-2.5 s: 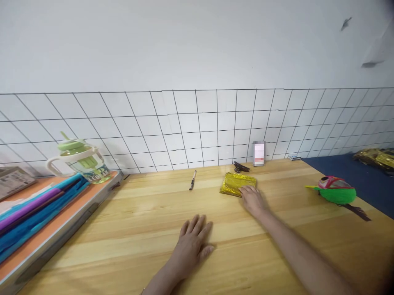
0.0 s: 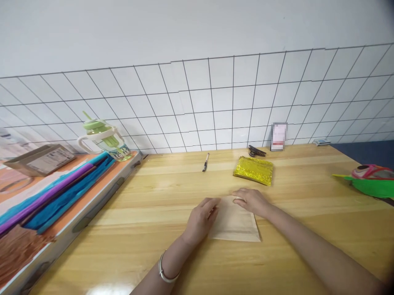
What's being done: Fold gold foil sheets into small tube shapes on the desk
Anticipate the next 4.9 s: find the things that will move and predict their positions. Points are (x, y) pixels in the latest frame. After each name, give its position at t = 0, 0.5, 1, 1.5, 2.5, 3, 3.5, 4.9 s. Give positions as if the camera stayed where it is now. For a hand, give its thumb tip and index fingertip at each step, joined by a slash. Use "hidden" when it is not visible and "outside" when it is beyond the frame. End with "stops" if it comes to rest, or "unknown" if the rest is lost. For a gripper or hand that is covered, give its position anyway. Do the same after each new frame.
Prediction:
gold foil sheet with tan paper backing: (234, 220) (237, 219) (228, 214) (231, 216) (230, 212) (230, 205) stops
left hand: (217, 208)/(221, 200) (230, 225)/(232, 208) (231, 234)/(229, 206) (228, 239)/(225, 206) (212, 231)/(226, 221) (215, 211)/(217, 213) (214, 213)/(211, 217) (234, 238)/(230, 208)
right hand: (236, 200)/(232, 195) (226, 210)/(220, 199) (233, 223)/(230, 201) (241, 223)/(237, 201) (254, 227)/(239, 218) (247, 210)/(244, 211) (247, 206)/(246, 203) (246, 207)/(245, 199)

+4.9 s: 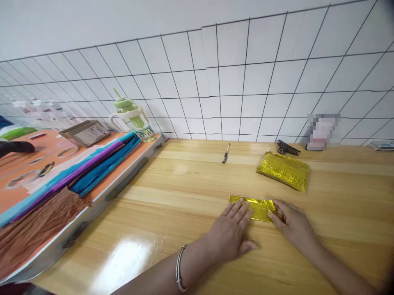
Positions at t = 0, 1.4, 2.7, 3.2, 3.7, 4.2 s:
left hand: (258, 249)/(253, 212) (258, 248)/(256, 216) (258, 248)/(251, 212) (253, 223)/(253, 203) (260, 231)/(255, 203) (258, 228)/(260, 212)
right hand: (271, 213)/(270, 203) (275, 209)/(277, 198) (260, 233)/(256, 208) (261, 232)/(256, 207) (262, 231)/(259, 204) (273, 216)/(266, 209)

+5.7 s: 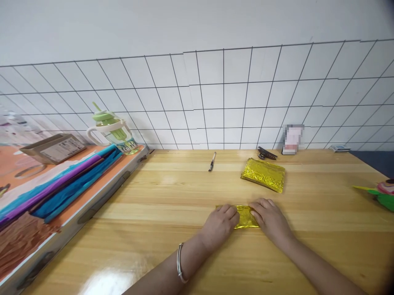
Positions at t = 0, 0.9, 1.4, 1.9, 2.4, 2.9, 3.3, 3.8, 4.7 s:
left hand: (237, 222)/(242, 219) (250, 254)/(249, 218) (235, 268)/(233, 223) (235, 269)/(235, 226) (224, 265)/(231, 229) (244, 265)/(246, 233) (242, 261)/(245, 233) (228, 256)/(234, 233) (216, 243)/(223, 231)
right hand: (255, 211)/(249, 205) (242, 243)/(238, 216) (257, 249)/(254, 219) (241, 259)/(234, 228) (255, 253)/(246, 229) (255, 252)/(245, 230) (254, 246)/(246, 231) (260, 245)/(252, 230) (268, 245)/(260, 229)

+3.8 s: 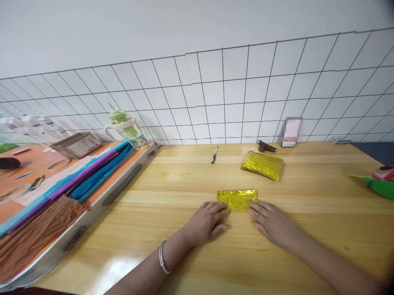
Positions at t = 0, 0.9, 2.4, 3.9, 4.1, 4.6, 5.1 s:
left hand: (227, 229)/(232, 212) (217, 220)/(224, 211) (228, 229)/(226, 216) (218, 224)/(222, 214) (217, 220)/(222, 213) (212, 217)/(220, 212) (212, 218)/(216, 215)
right hand: (256, 222)/(250, 211) (263, 223)/(257, 210) (262, 221)/(255, 208) (261, 220)/(257, 207) (259, 225)/(255, 211) (267, 220)/(259, 212) (269, 218)/(261, 212)

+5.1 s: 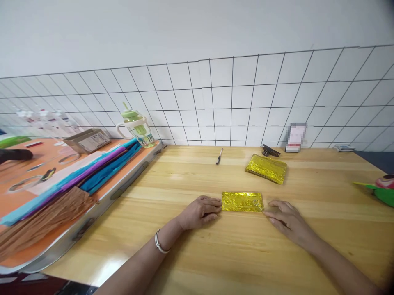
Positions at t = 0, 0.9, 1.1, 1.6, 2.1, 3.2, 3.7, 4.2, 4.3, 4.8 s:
left hand: (218, 216)/(221, 214) (228, 209)/(228, 190) (228, 209)/(228, 190) (228, 209)/(228, 191) (228, 209)/(230, 190) (227, 210)/(227, 210) (221, 218)/(225, 215) (230, 227)/(228, 222) (228, 223)/(231, 218) (224, 216)/(226, 216)
right hand: (273, 219)/(265, 214) (272, 209)/(269, 207) (268, 211)/(266, 197) (263, 206)/(263, 199) (264, 205)/(264, 202) (264, 213)/(265, 214) (265, 222)/(263, 222) (264, 230)/(261, 226) (264, 227)/(261, 226) (262, 224)/(262, 226)

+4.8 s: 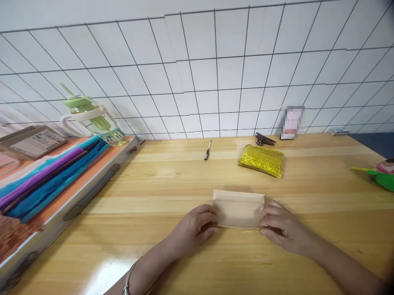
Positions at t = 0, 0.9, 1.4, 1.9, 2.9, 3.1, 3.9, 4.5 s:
left hand: (216, 229)/(220, 227) (215, 214)/(213, 219) (220, 223)/(218, 216) (218, 224)/(217, 219) (215, 220)/(216, 218) (215, 219)/(217, 219) (232, 242)/(239, 225) (239, 253)/(239, 225)
right hand: (264, 232)/(264, 234) (259, 219)/(267, 226) (260, 218)/(266, 226) (259, 217)/(266, 225) (258, 215)/(265, 224) stops

